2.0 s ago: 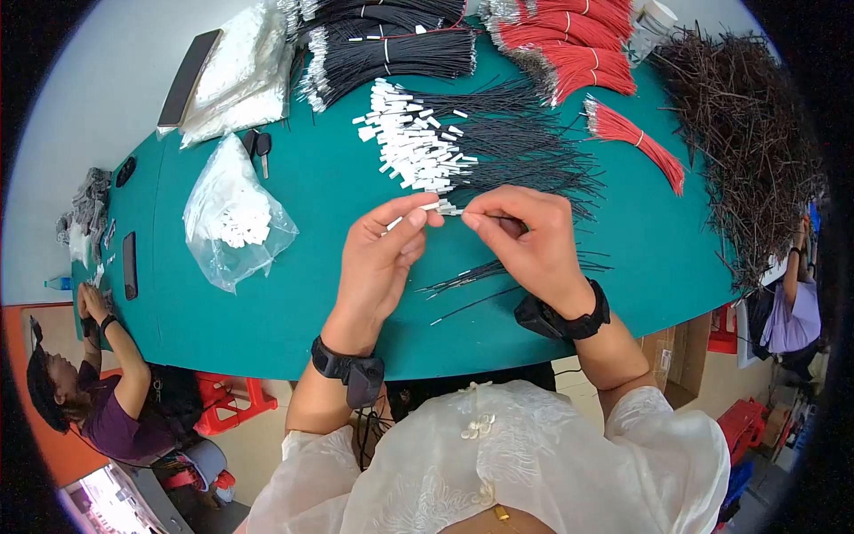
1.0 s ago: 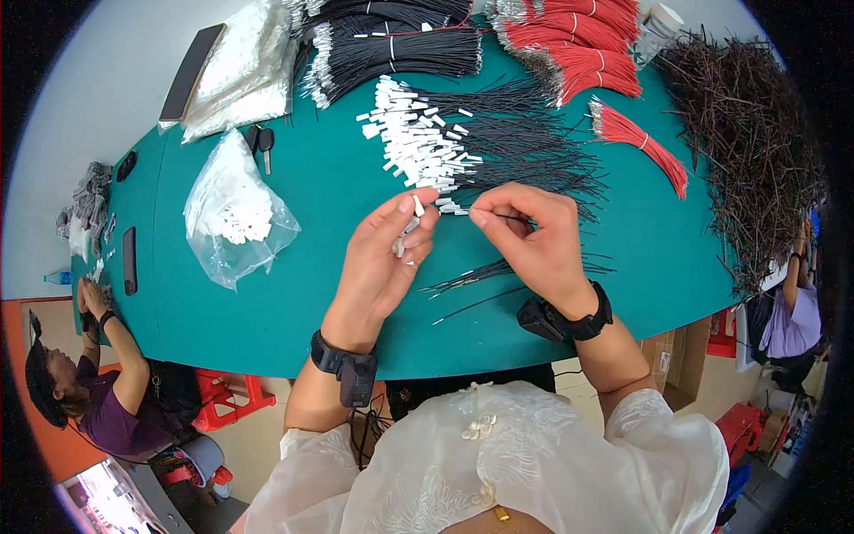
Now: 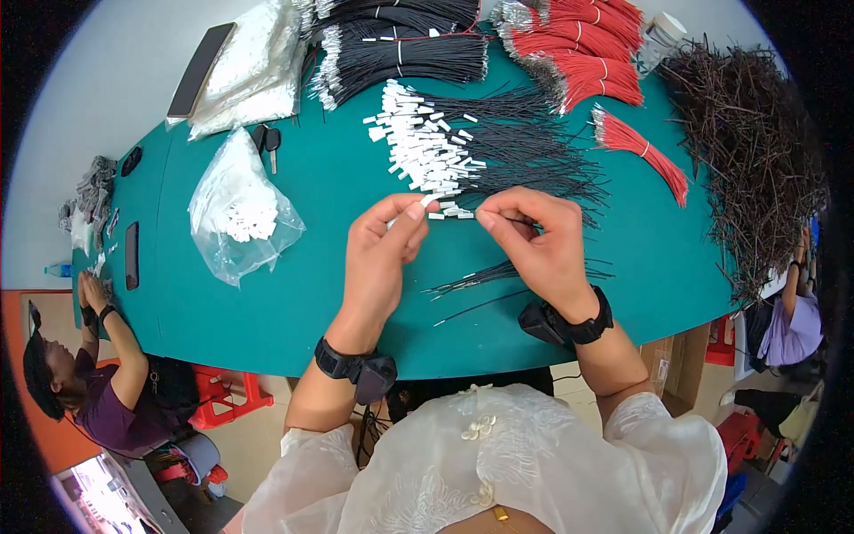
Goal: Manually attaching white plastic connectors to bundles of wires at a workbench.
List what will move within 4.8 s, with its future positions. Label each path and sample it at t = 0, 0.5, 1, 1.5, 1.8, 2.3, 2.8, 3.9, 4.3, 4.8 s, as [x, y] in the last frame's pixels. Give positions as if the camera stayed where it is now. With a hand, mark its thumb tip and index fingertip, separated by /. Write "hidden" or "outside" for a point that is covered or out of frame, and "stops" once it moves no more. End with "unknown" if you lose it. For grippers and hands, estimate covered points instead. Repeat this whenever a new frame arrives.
handful of white plastic connectors: [391, 224] [397, 229] [401, 234] [402, 236] [402, 236] [406, 237] [403, 220] stops
thin black wire: [515, 220] [518, 220] [520, 223] [515, 228] [514, 224] [514, 228] [472, 221] hidden hidden hidden
white plastic connector: [428, 200] [440, 211] [448, 219] [454, 224] [455, 222] [458, 223] [455, 223] [443, 214] hidden hidden
thin black wire: hidden hidden hidden hidden hidden hidden hidden hidden [456, 226] [475, 221]
white plastic connector: hidden hidden hidden hidden hidden hidden hidden [400, 185] [424, 199] [430, 207]
left hand: [422, 205]/[438, 202] [437, 213]/[437, 217] [444, 221]/[442, 223] [446, 225]/[445, 220] [449, 228]/[448, 221] [450, 224]/[451, 219] [401, 193]/[421, 182] [399, 187]/[419, 172] [417, 200]/[430, 198] [423, 206]/[436, 206]
right hand: [485, 215]/[487, 210] [486, 214]/[490, 212] [487, 221]/[489, 219] [483, 225]/[486, 223] [482, 222]/[484, 219] [481, 224]/[481, 219] [482, 226]/[486, 218] [471, 266]/[474, 258] [471, 233]/[473, 234] [482, 219]/[491, 219]

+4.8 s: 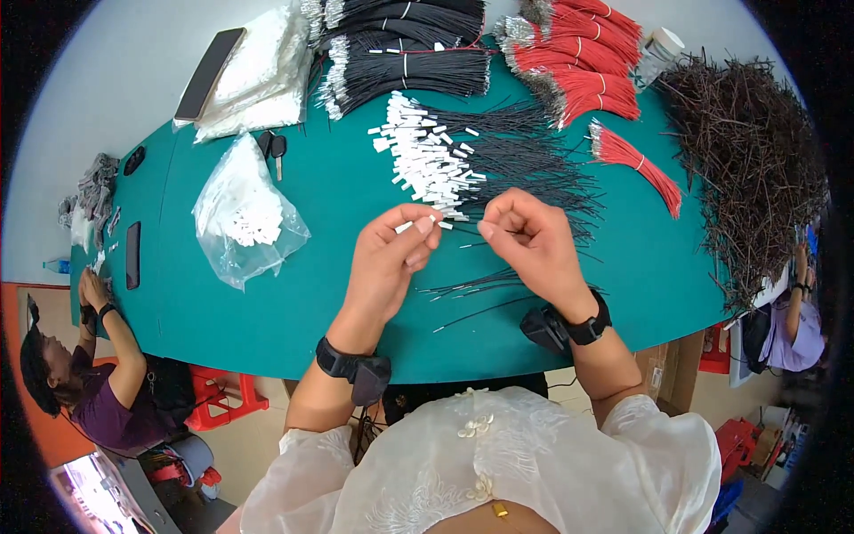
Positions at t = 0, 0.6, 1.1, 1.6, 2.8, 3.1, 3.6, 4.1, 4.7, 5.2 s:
handful of white plastic connectors: [403, 228] [405, 235] [409, 240] [401, 235] [403, 236] [407, 239] [414, 244] [414, 244] [413, 242] [408, 237]
thin black wire: [475, 232] [496, 236] [500, 235] [504, 229] [506, 234] [507, 237] [511, 239] [507, 241] stops
white plastic connector: [432, 218] [440, 225] [446, 227] [436, 219] [443, 223] [450, 228] [457, 234] [455, 234] [454, 231] [449, 229]
left hand: [425, 217]/[438, 217] [437, 227]/[442, 221] [441, 229]/[446, 226] [430, 222]/[443, 205] [434, 223]/[443, 213] [442, 231]/[448, 223] [449, 237]/[455, 233] [447, 235]/[453, 235] [448, 232]/[454, 232] [439, 227]/[449, 226]

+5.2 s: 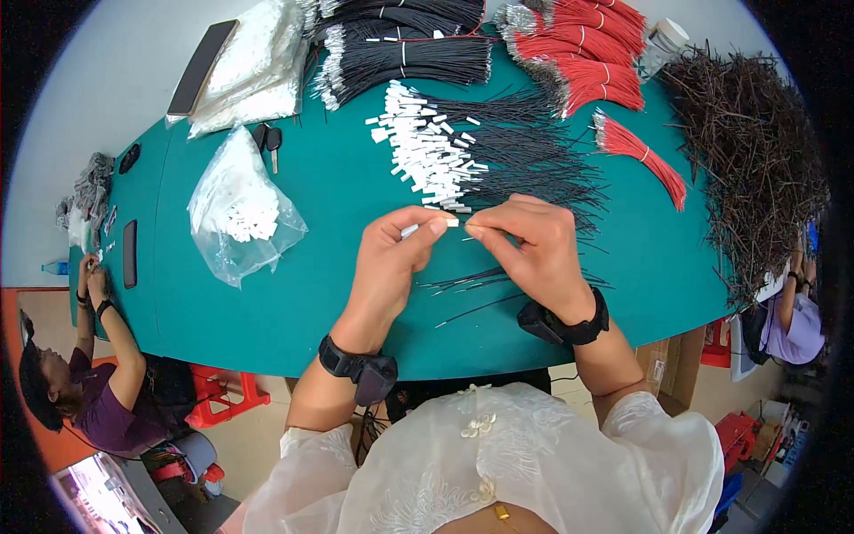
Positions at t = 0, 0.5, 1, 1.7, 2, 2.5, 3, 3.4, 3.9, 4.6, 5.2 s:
thin black wire: [507, 234] [489, 227] hidden hidden hidden hidden hidden hidden hidden hidden hidden
thin black wire: hidden [492, 236] [479, 243] [498, 237] [499, 235] [505, 230] [511, 224] [513, 219] [514, 221] [514, 221] [510, 229]
white plastic connector: hidden hidden hidden hidden hidden hidden [415, 210] [427, 209] [436, 211] [440, 212] [439, 218]
left hand: [441, 220]/[451, 219] [394, 193]/[409, 183] [427, 209]/[441, 212] [445, 222]/[445, 228] [443, 220]/[449, 224] [426, 207]/[443, 210] [408, 208]/[438, 190] [419, 208]/[442, 189] [430, 212]/[441, 202] [428, 213]/[436, 209] [425, 208]/[431, 224]
right hand: [477, 230]/[477, 222] [508, 197]/[504, 182] [495, 242]/[497, 238] [473, 236]/[477, 229] [473, 233]/[475, 225] [474, 232]/[473, 225] [483, 222]/[481, 212] [490, 219]/[488, 208] [492, 218]/[488, 207] [490, 221]/[487, 212] [487, 227]/[485, 219]

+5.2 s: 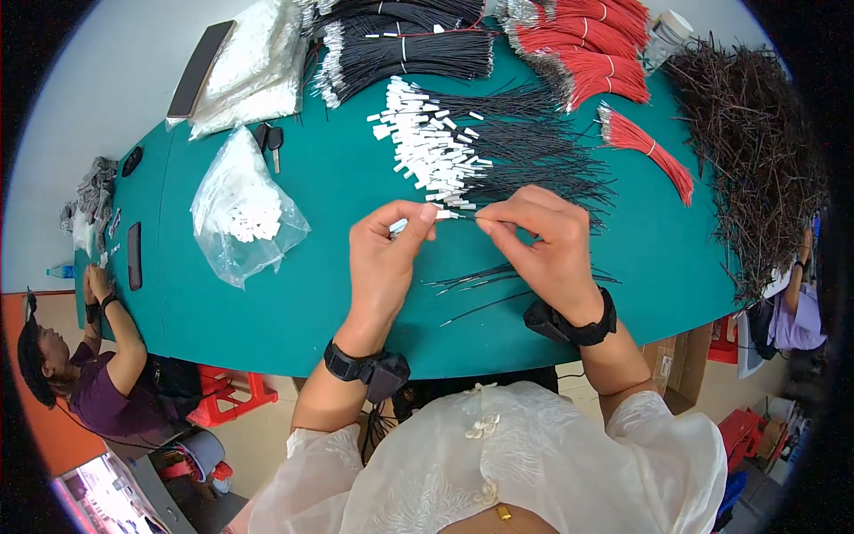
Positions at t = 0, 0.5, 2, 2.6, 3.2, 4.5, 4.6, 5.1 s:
thin black wire: [515, 226] [512, 230] [469, 219] hidden hidden hidden hidden hidden
thin black wire: hidden hidden hidden [468, 225] [500, 228] [509, 220] stops
left hand: [428, 205]/[434, 221] [439, 211]/[442, 226] [384, 188]/[399, 179] [417, 201]/[438, 191] [447, 222]/[453, 218] [438, 211]/[455, 202] stops
right hand: [492, 224]/[489, 216] [482, 226]/[480, 218] [490, 251]/[486, 238] [483, 233]/[480, 232] [481, 231]/[474, 210] [488, 223]/[486, 216] stops

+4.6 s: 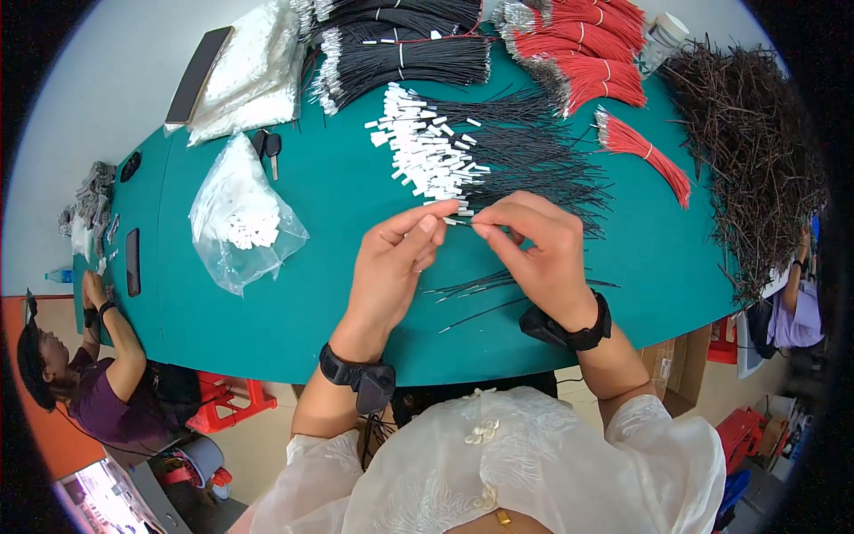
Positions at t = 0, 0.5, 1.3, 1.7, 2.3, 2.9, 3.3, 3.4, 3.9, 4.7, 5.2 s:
left hand: [431, 216]/[452, 203] [437, 217]/[454, 203] [438, 226]/[443, 208] [436, 227]/[437, 212] [433, 228]/[434, 213] [433, 228]/[433, 213] [441, 233]/[442, 220] [443, 235]/[444, 222] [437, 225]/[437, 211] [391, 197]/[404, 182] [416, 206]/[424, 195]

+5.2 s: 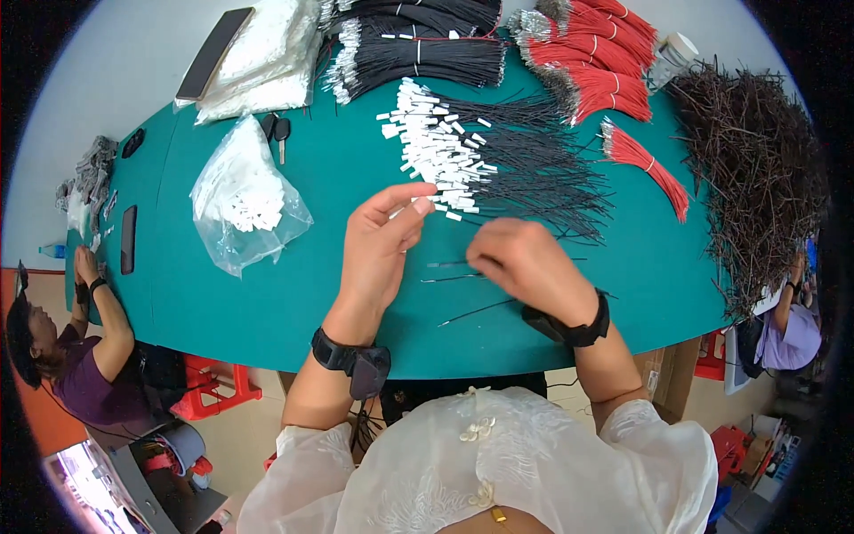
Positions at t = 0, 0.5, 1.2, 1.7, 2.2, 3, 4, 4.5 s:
thin black wire: [456, 263] [512, 240] [507, 238] [512, 233] [517, 232] stops
white plastic connector: hidden hidden [430, 220] [442, 212] [447, 212] [435, 203] [448, 215] [446, 211]
left hand: [424, 198]/[432, 188] [438, 209]/[445, 205] [444, 219]/[448, 218] [435, 207]/[451, 203] [436, 207]/[453, 201] [426, 200]/[440, 185] [434, 207]/[450, 201] [442, 216]/[445, 200]
right hand: [478, 266]/[483, 260] [484, 237]/[488, 232] [479, 236]/[482, 228] [486, 230]/[486, 223] [491, 226]/[493, 224] [491, 223]/[494, 222] [491, 223]/[491, 216] [494, 224]/[492, 214]

